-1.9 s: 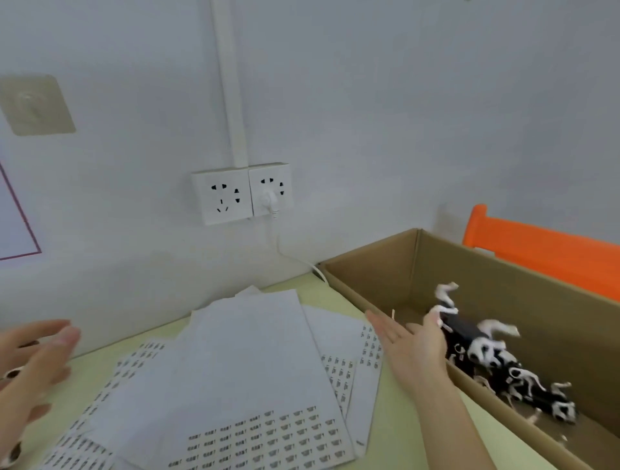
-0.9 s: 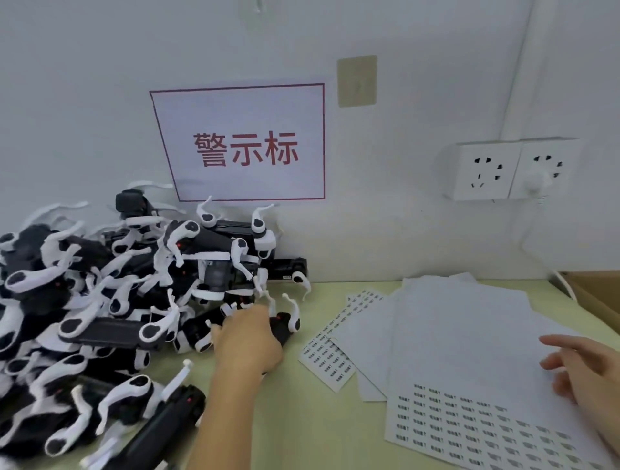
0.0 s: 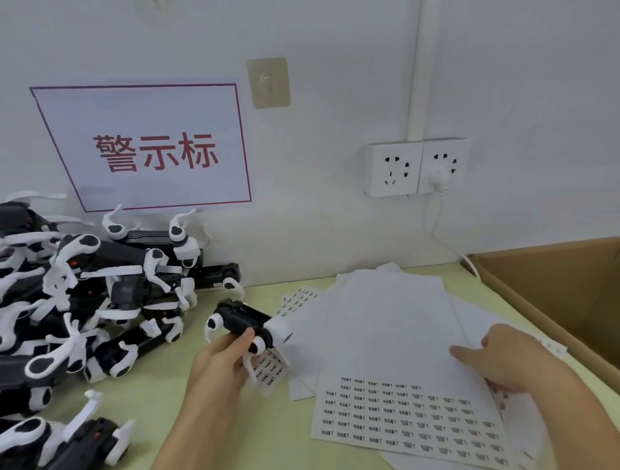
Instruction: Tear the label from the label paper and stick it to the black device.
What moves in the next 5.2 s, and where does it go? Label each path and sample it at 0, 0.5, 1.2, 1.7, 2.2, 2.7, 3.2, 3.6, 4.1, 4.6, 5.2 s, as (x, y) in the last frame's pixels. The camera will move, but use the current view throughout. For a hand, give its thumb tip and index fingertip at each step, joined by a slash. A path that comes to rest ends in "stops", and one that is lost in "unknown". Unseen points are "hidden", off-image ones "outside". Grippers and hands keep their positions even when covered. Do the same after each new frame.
black and white robot dog: (247, 322) (233, 332) stops
white label sheet: (402, 363) (385, 341) (369, 310) (369, 301) (373, 305) (371, 302) (372, 302) (373, 302) (374, 305) (380, 301) (380, 298)
left hand: (253, 336)/(262, 333) (300, 270)/(302, 283) (371, 295)/(356, 269) (359, 283)/(364, 290) (366, 290)/(375, 296) (368, 287)/(376, 298) (367, 287)/(383, 306) (365, 290)/(375, 303) (371, 296)/(378, 301) (379, 287)/(385, 298) (372, 292)/(386, 299)
right hand: (449, 348)/(479, 356) (429, 310)/(421, 311) (376, 297)/(357, 294) (382, 296)/(361, 294) (381, 297)/(367, 283) (374, 295)/(371, 276) (377, 297)/(373, 276) (380, 299)/(372, 277) (381, 310)/(372, 292) (383, 299)/(386, 275) (387, 300)/(385, 274)

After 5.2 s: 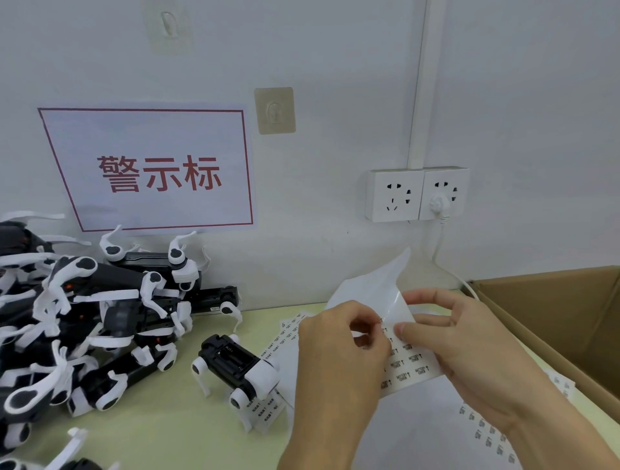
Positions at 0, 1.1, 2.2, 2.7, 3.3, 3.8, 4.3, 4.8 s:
white label sheet: (387, 331) (392, 325) (390, 329) (379, 394) stops
small white label: hidden hidden hidden (331, 303) (357, 303) (358, 297) (358, 301) (358, 263)
left hand: (378, 324)/(393, 332) (391, 318)/(390, 329) (383, 312)/(385, 329) (325, 299)/(339, 302) (342, 295)/(363, 297) (355, 299)/(364, 301) (347, 300)/(357, 309) (352, 285)/(364, 266)
right hand: (393, 332)/(391, 305) (393, 331)/(403, 299) (393, 332)/(408, 312) (454, 335)/(466, 319) (358, 310)/(353, 324) (364, 291)/(350, 299) (372, 295)/(356, 309) (373, 291)/(362, 288)

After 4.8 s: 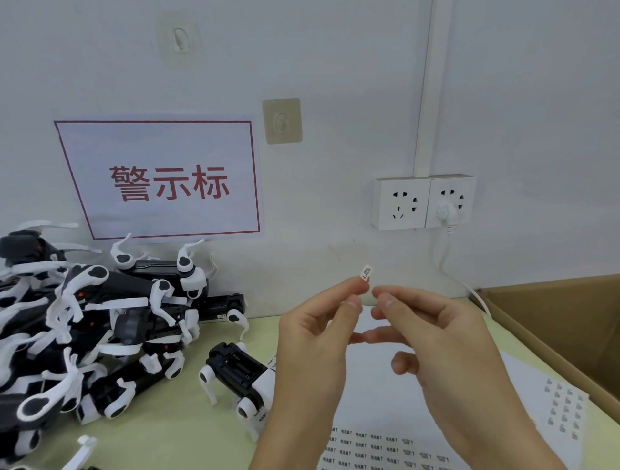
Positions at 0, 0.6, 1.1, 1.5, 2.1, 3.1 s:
black and white robot dog: (240, 373) (240, 373) (240, 373) (240, 373) (240, 373) (245, 336)
small white label: (366, 272) (395, 285) (372, 308) (364, 302) (383, 303) (384, 306)
left hand: (360, 295)/(372, 276) (370, 311)/(404, 287) (362, 300)/(376, 309) (353, 295)/(367, 294) (214, 343)/(234, 322) (251, 349)/(236, 330)
right hand: (381, 301)/(370, 298) (394, 295)/(392, 293) (386, 311)/(381, 306) (376, 310)/(367, 300) (390, 310)/(385, 313) (389, 313)/(383, 317)

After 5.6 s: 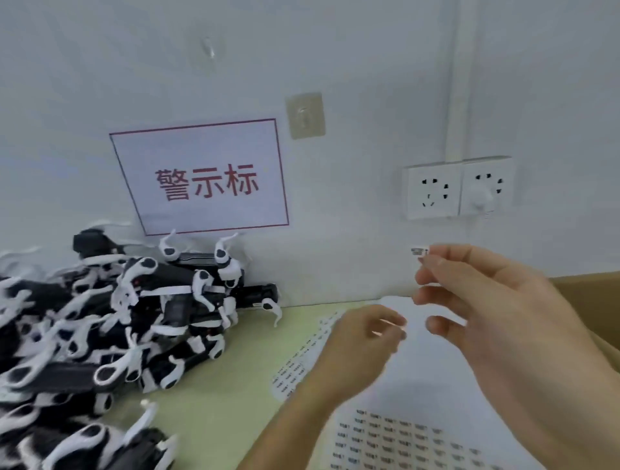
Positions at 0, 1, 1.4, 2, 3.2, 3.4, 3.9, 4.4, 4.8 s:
black and white robot dog: (251, 296) (333, 307) hidden hidden hidden hidden hidden hidden hidden
black and white robot dog: (197, 262) (197, 262) (197, 262) (197, 262) (333, 298) (336, 283) (335, 290) (338, 269) (351, 259)
small white label: (419, 251) (464, 246) (469, 244) (453, 250) (439, 261) (429, 266) (387, 282) (375, 281) (377, 271)
left hand: (394, 337)/(408, 352) (329, 288)/(325, 297) unknown
right hand: (417, 255)/(416, 257) (460, 256)/(456, 261) (470, 254)/(462, 257) (451, 259)/(447, 260) (438, 271)/(430, 274) (431, 276)/(422, 280) (392, 279)/(383, 276) (381, 275)/(374, 279) (379, 268)/(377, 261)

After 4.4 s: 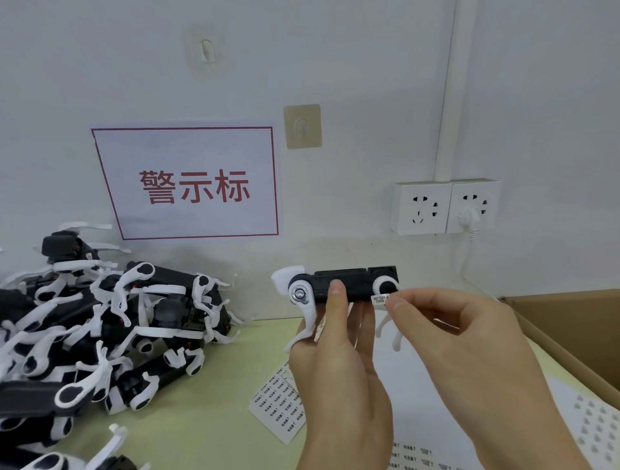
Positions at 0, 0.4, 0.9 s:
black and white robot dog: (341, 285) (356, 276) (364, 271)
small white label: (380, 299) (384, 290) (391, 282)
left hand: (341, 289)/(349, 288) (367, 290)/(368, 285) (384, 292)/(380, 283)
right hand: (385, 293)/(381, 298) (385, 286)/(386, 280) (385, 270)/(397, 252)

